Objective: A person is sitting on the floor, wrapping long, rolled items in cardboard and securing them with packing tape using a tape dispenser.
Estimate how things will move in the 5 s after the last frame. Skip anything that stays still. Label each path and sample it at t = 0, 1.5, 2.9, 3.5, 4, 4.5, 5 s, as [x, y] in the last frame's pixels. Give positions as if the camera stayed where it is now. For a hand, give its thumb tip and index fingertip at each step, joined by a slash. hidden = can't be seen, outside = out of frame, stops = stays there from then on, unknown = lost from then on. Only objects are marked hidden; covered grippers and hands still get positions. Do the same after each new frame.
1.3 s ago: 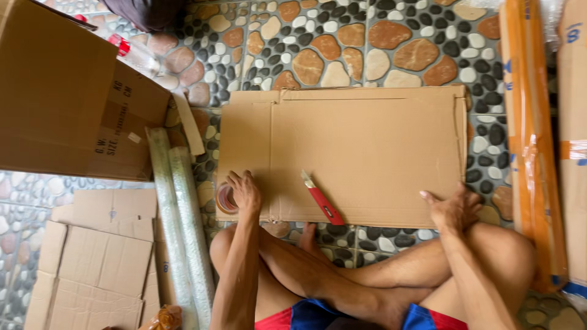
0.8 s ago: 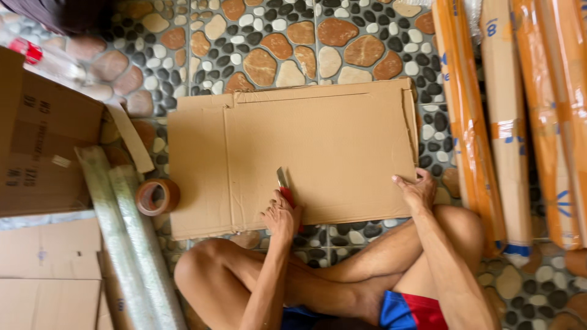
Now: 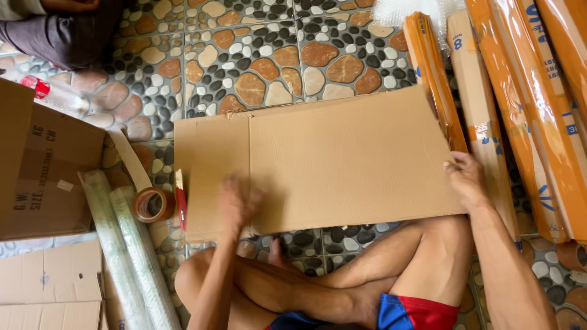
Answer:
cardboard sheet with blue print: [316, 165] [291, 162] [311, 174] [299, 173] [295, 177] [292, 165] [277, 210]
left hand: [263, 194]/[245, 177] [299, 218]/[299, 181] [216, 235]/[216, 223] [242, 227]/[236, 208] [261, 213]/[236, 216] [290, 231]/[283, 207] [262, 258]/[262, 241]
right hand: [444, 168]/[452, 156] [352, 190]/[365, 174] [403, 200]/[401, 184] [381, 214]/[382, 208] [420, 213]/[417, 193] [394, 200]/[396, 188] [419, 225]/[444, 178]

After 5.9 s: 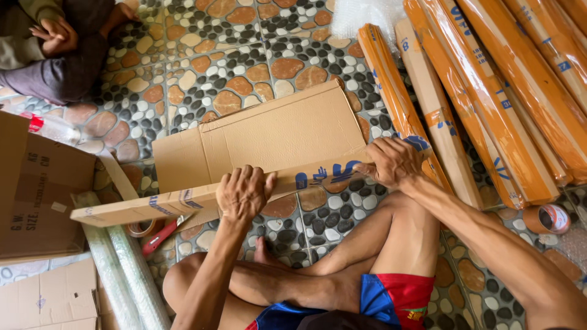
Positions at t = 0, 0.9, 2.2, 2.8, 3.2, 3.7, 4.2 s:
cardboard sheet with blue print: [261, 188] [256, 208] [272, 233] [259, 215] [258, 216] [256, 215] [272, 219]
left hand: [278, 182]/[258, 187] [287, 186]/[271, 189] [266, 266]/[242, 228] [287, 234]/[262, 204] [288, 210]/[262, 204] [287, 213]/[260, 207] [216, 262]/[189, 229]
right hand: [357, 176]/[375, 164] [331, 159]/[334, 162] [309, 255]/[306, 204] [300, 225]/[292, 195] [291, 216]/[308, 191] [316, 195]/[327, 171] [352, 185]/[371, 182]

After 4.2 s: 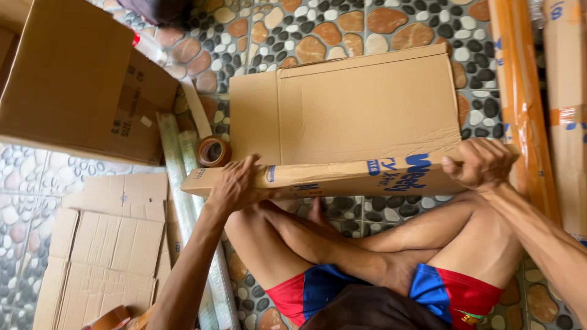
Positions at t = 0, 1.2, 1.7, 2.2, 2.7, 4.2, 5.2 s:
cardboard sheet with blue print: [344, 177] [333, 179] [333, 193] [353, 161] [348, 127] [358, 130] [361, 128]
long bubble-wrapped roll: [210, 248] [210, 248] [210, 248] [210, 248] [210, 248] [371, 109] [377, 153]
left hand: [279, 203]/[260, 165] [255, 194]/[235, 182] [280, 239]/[273, 197] [277, 195]/[284, 175] [288, 173]/[282, 144] [362, 130]/[384, 102] [213, 166]/[216, 167]
right hand: [446, 164]/[468, 166] [444, 185]/[471, 169] [444, 234]/[464, 199] [440, 210]/[442, 188] [411, 177]/[409, 159] [404, 178]/[402, 175] [406, 186]/[412, 179]

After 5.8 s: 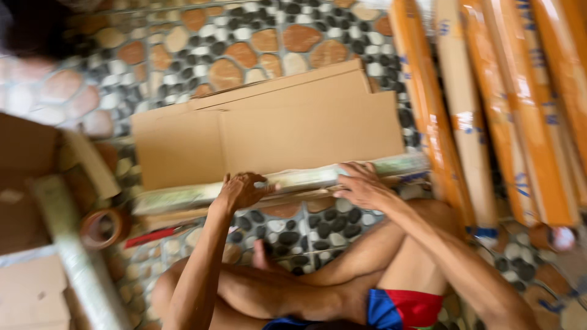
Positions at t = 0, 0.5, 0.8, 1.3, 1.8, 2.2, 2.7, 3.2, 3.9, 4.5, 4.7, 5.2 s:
cardboard sheet with blue print: [275, 156] [278, 163] [279, 166] [294, 159] [291, 163] [272, 194] [278, 193] [271, 192] [283, 194] [277, 188] [283, 184] [282, 168]
long bubble-wrapped roll: [284, 182] [283, 181] [278, 189] [299, 177] [305, 180] [272, 208] [282, 205] [279, 204] [293, 204] [280, 194] [287, 190] [285, 174]
left hand: [281, 191]/[267, 187] [291, 200]/[273, 192] [281, 188]/[269, 184] [283, 179]/[273, 178] [291, 200]/[275, 177] [283, 227]/[267, 204] [271, 228]/[261, 199] [231, 228]/[229, 201] [219, 229]/[219, 211] [275, 221]/[262, 190] [290, 209]/[273, 184] [296, 183]/[273, 167]
right hand: [337, 199]/[344, 192] [325, 192]/[329, 182] [323, 184]/[328, 171] [315, 193]/[321, 164] [319, 195]/[327, 168] [320, 220]/[322, 188] [350, 210]/[347, 183] [366, 210]/[366, 179] [374, 212]/[370, 177] [320, 205]/[331, 179] [321, 202]/[329, 171] [311, 150]/[323, 148]

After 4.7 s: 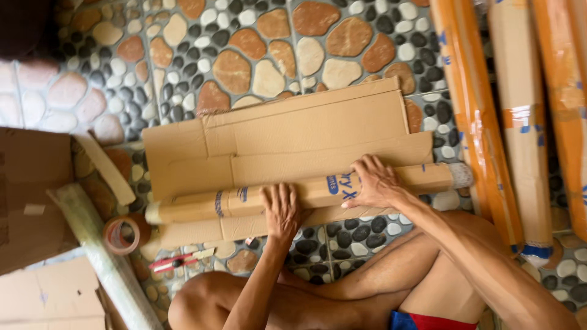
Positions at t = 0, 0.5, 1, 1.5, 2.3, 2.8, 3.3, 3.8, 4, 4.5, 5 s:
brown packing tape roll: [126, 234] [126, 234] [126, 234] [126, 234] [126, 234] [126, 234] [126, 234] [126, 234] [126, 234] [124, 233] [193, 209]
cardboard sheet with blue print: [303, 191] [301, 174] [301, 174] [292, 176] [290, 242] [266, 239] [265, 214] [258, 159] [272, 174] [271, 219] [300, 197]
long bubble-wrapped roll: [307, 193] [304, 176] [301, 176] [292, 178] [290, 243] [266, 239] [265, 214] [258, 159] [272, 174] [271, 219] [300, 197]
left hand: [311, 215]/[292, 190] [316, 194]/[291, 172] [312, 198]/[290, 158] [308, 201]/[302, 161] [284, 276]/[274, 236] [269, 208]/[267, 207] [266, 202]/[275, 200] [304, 168]/[276, 132] [305, 170]/[284, 148] [272, 222]/[276, 219] [299, 200]/[299, 204]
right hand: [344, 213]/[355, 177] [334, 153]/[348, 150] [327, 186]/[345, 161] [334, 197]/[346, 166] [391, 246]/[400, 208] outside/[312, 304] outside/[311, 316] [298, 283]/[301, 256] [307, 262]/[308, 247] [135, 269]/[119, 259] [196, 234]/[190, 224]

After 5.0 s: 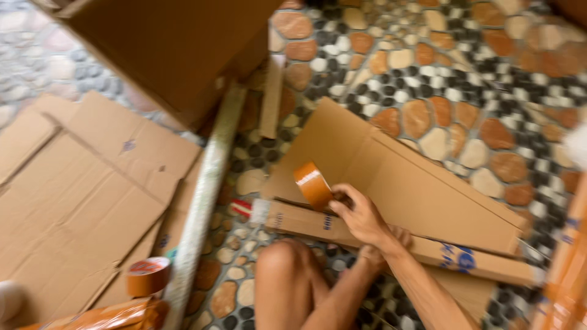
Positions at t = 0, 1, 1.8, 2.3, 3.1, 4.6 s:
brown packing tape roll: [314, 184] [383, 273] [397, 275] [422, 281] [406, 280] [403, 280]
left hand: [389, 244]/[389, 248] [388, 251]/[397, 232] [389, 258]/[402, 234] [387, 268]/[398, 234] [394, 258]/[400, 233] [393, 252]/[402, 236]
right hand: [334, 210]/[331, 197] [407, 271]/[402, 280] [429, 286]/[420, 272] [421, 308]/[439, 301] [420, 296]/[430, 273] [418, 294]/[430, 269]

